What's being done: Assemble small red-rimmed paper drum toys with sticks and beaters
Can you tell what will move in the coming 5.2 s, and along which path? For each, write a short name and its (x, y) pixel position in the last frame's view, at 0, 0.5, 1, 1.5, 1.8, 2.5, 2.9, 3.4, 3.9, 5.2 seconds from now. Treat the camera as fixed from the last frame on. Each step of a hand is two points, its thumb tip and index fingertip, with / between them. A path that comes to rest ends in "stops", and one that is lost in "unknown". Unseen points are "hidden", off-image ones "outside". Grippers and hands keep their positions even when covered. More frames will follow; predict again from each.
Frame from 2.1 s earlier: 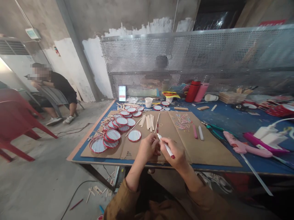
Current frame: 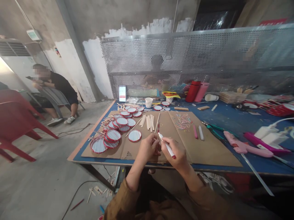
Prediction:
white marker with red end: (167, 145) (168, 145) (168, 145) (171, 146) (170, 146) (168, 144) (167, 145) (170, 144) (169, 144) (175, 129)
right hand: (163, 143)/(161, 140) (164, 142)/(162, 139) (164, 143)/(162, 140) (167, 143)/(166, 140) (166, 143)/(164, 141) (165, 142)/(162, 140) (164, 143)/(162, 141) (166, 141)/(165, 140) (167, 141)/(165, 140) (180, 128)/(175, 126)

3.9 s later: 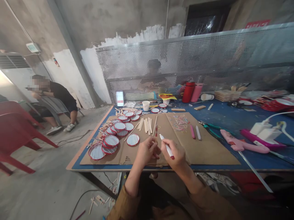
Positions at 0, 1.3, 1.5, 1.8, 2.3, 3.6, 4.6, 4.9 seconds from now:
white marker with red end: (167, 147) (173, 130) stops
right hand: (164, 143)/(162, 142) (177, 130)/(172, 128) (182, 124)/(177, 121) (185, 120)/(182, 120) (199, 110)/(196, 113) (175, 126)/(175, 129) (202, 125)/(200, 127) (202, 127)/(200, 129)

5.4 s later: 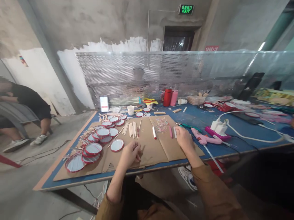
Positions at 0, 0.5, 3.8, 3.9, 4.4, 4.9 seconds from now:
pale gray marker: (175, 132) (175, 132) (175, 132) (175, 132) (175, 132) (168, 133)
right hand: (177, 129)/(174, 128) (178, 130)/(177, 128) (158, 128)/(159, 131) (161, 125)/(161, 128) (153, 132)/(153, 134) (170, 127)/(169, 126)

